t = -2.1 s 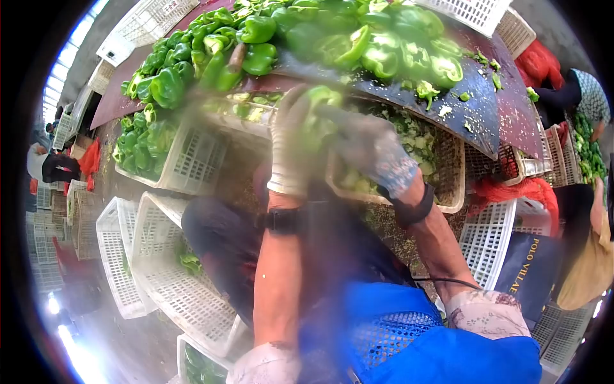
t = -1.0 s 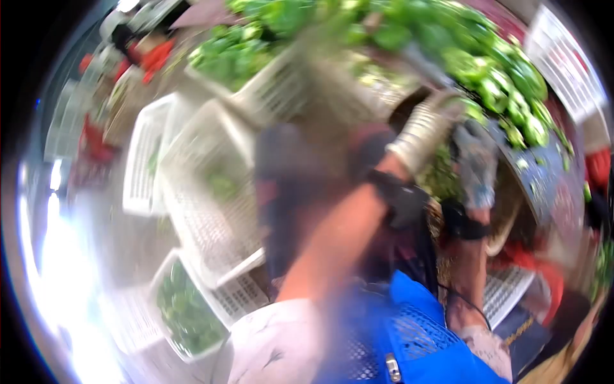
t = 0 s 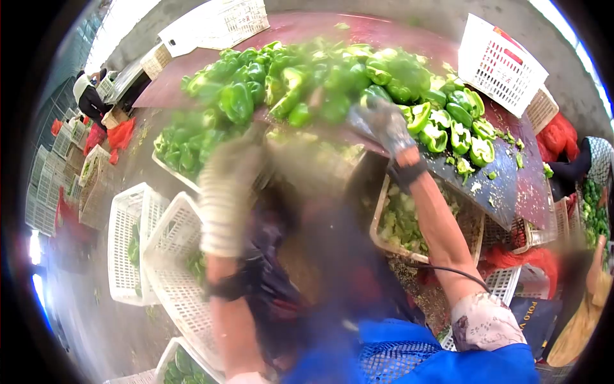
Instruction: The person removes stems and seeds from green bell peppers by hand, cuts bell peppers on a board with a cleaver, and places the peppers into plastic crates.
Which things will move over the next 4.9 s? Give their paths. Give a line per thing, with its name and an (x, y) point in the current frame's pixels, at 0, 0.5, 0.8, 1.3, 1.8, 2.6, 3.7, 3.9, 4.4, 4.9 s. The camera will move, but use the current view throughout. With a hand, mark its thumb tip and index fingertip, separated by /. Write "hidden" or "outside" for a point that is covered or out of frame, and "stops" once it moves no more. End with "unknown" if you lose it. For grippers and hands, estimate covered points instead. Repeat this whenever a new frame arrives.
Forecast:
green pepper half: (369, 98) (340, 91) (320, 149) (364, 199) (395, 204) (399, 221) (407, 225) (409, 228) (412, 236) (404, 220)
left hand: (258, 149)/(258, 138) (311, 136)/(317, 133) (303, 135)/(326, 129) (357, 185)/(362, 175) (393, 202)/(403, 191) (402, 212)/(409, 204) (415, 212)/(419, 206) (420, 215)/(424, 210) (422, 224)/(427, 222) (405, 199)/(408, 192)
right hand: (354, 115)/(363, 107) (342, 99)/(345, 72) (332, 169)/(333, 141) (356, 225)/(358, 204) (384, 227)/(389, 213) (397, 231)/(400, 219) (402, 243)/(406, 240) (408, 249)/(410, 244) (413, 258)/(406, 248) (430, 218)/(428, 218)

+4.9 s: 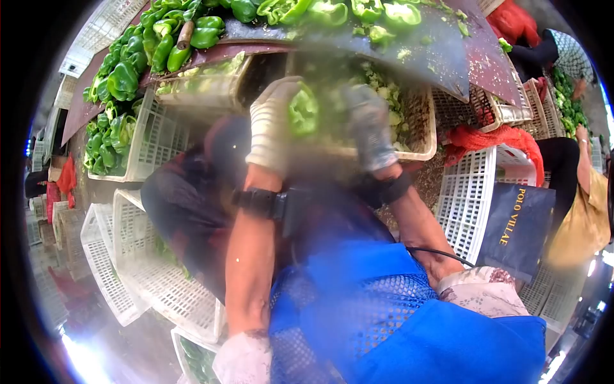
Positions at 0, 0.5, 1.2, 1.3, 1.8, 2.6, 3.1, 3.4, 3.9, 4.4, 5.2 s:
green pepper half: (303, 111) (306, 110) (316, 113) (311, 122) hidden hidden hidden hidden hidden hidden hidden
cleaver with wooden handle: (190, 25) (190, 25) (190, 25) (190, 25) (190, 25) (188, 13) outside outside outside stops
large green pepper half: (122, 82) (122, 82) (122, 82) (122, 82) (122, 82) (122, 82) (120, 80) (120, 86) (168, 87) (252, 104) (243, 108)
left hand: (292, 86)/(297, 77) (300, 82)/(314, 82) (306, 85)/(322, 83) (313, 89)/(324, 82) (338, 91)/(336, 58) (115, 139)/(106, 129) (117, 72)/(114, 80) (115, 87)/(123, 83) (168, 112)/(145, 83) (211, 99)/(235, 87) (193, 99)/(227, 75)
right hand: (333, 97)/(334, 99) (311, 109)/(316, 96) (339, 104)/(338, 99) (330, 111)/(330, 108) (327, 105)/(327, 94) (188, 37)/(184, 27) outside outside (170, 97)/(163, 66) (289, 91)/(274, 46) (267, 130)/(251, 94)

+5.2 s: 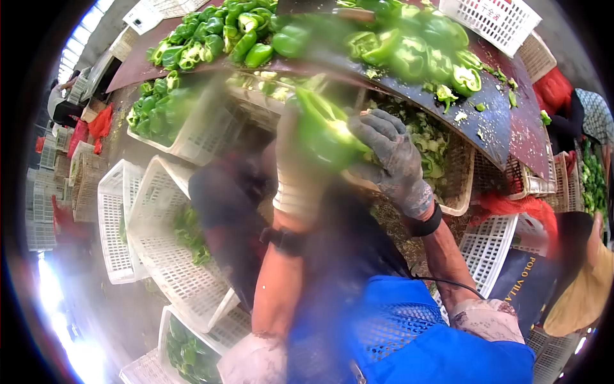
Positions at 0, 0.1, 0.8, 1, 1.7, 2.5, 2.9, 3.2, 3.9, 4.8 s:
large green pepper half: (328, 131) (332, 128) (335, 130) (343, 129) (356, 136) (357, 131) (393, 132) (393, 129) (404, 132) (180, 222)
left hand: (295, 108)/(324, 96) (297, 106)/(330, 96) (316, 109)/(337, 107) (324, 111)/(347, 109) (338, 123)/(341, 100) (331, 122)/(338, 96) (377, 145)/(369, 108) (370, 137)/(364, 111) (403, 151)/(408, 143) (311, 144)/(308, 145)
right hand: (352, 158)/(353, 125) (354, 152)/(351, 126) (349, 140)/(346, 122) (347, 151)/(346, 132) (408, 130)/(410, 124) (385, 144)/(382, 119) (395, 146)/(391, 119) (401, 134)/(398, 112) (407, 152)/(421, 117) (328, 119)/(327, 94)

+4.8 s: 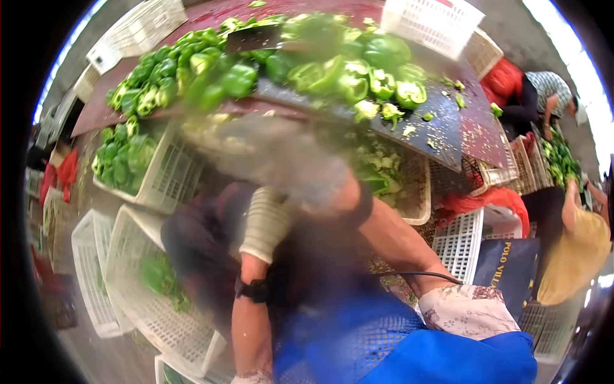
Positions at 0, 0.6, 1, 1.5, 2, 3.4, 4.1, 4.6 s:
green pepper half: (382, 84) (382, 84) (382, 83) (346, 131) (334, 136) hidden hidden hidden
green pepper half: (353, 84) (353, 84) (353, 84) (353, 84) (353, 84) (363, 81) (338, 178) (323, 145)
left hand: (267, 184)/(265, 184) (337, 148)/(340, 148) (344, 134)/(345, 137) (329, 112)/(358, 114) (311, 115)/(335, 114) (312, 120)/(307, 105) (310, 126)/(329, 138) (307, 125)/(335, 121)
right hand: (279, 160)/(275, 135) (378, 120)/(382, 109) (383, 98)/(382, 92) (357, 143)/(360, 132) (383, 139)/(378, 130) (351, 110)/(361, 86) (335, 157)/(336, 144) (338, 155)/(337, 128)

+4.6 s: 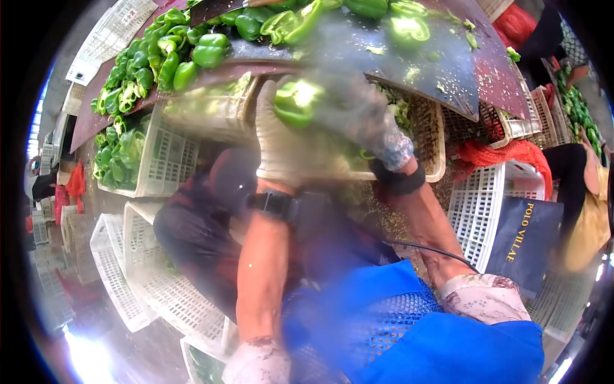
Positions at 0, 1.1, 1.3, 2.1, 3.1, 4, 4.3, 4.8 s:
green pepper half: (297, 102) (322, 134) (322, 136) hidden (334, 99) hidden hidden hidden
left hand: (272, 83)/(305, 71) (330, 103)/(335, 101) (339, 104)/(342, 108) (357, 121)/(350, 119) (362, 108)/(339, 90) (239, 178)/(244, 146) (319, 108)/(328, 113) (329, 122)/(332, 106)
right hand: (317, 111)/(312, 78) (329, 142)/(331, 115) (328, 137)/(325, 116) (325, 161)/(323, 149) (416, 121)/(419, 106) (368, 151)/(371, 147) (381, 150)/(384, 147) (322, 164)/(319, 144)

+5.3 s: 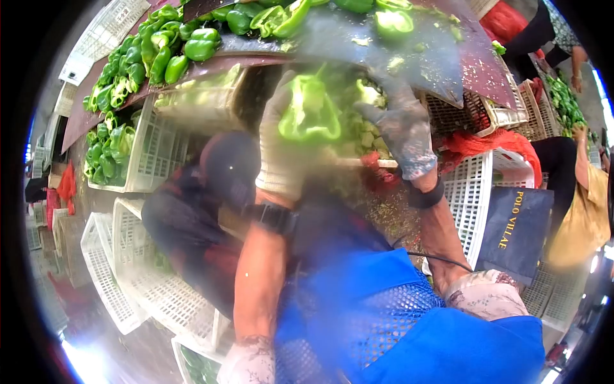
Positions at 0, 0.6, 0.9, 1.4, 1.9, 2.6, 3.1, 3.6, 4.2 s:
large green pepper half: (310, 111) (303, 106) (179, 138) (162, 275) hidden hidden hidden hidden hidden
green pepper half: hidden hidden hidden hidden (263, 112) (254, 124) (266, 124) (271, 123) (284, 134)
left hand: (281, 91)/(294, 74) (286, 91)/(294, 73) (146, 129)/(157, 101) (92, 274)/(87, 259) (215, 101)/(259, 85) (234, 100)/(267, 89) (250, 99)/(278, 92) (256, 94)/(285, 85) (294, 109)/(303, 104)
right hand: (364, 111)/(372, 78) (378, 114)/(379, 95) (364, 64)/(362, 48) (324, 116)/(326, 108) (280, 104)/(278, 133) (271, 128)/(261, 107) (277, 107)/(277, 102) (286, 138)/(285, 110) (297, 153)/(295, 139)

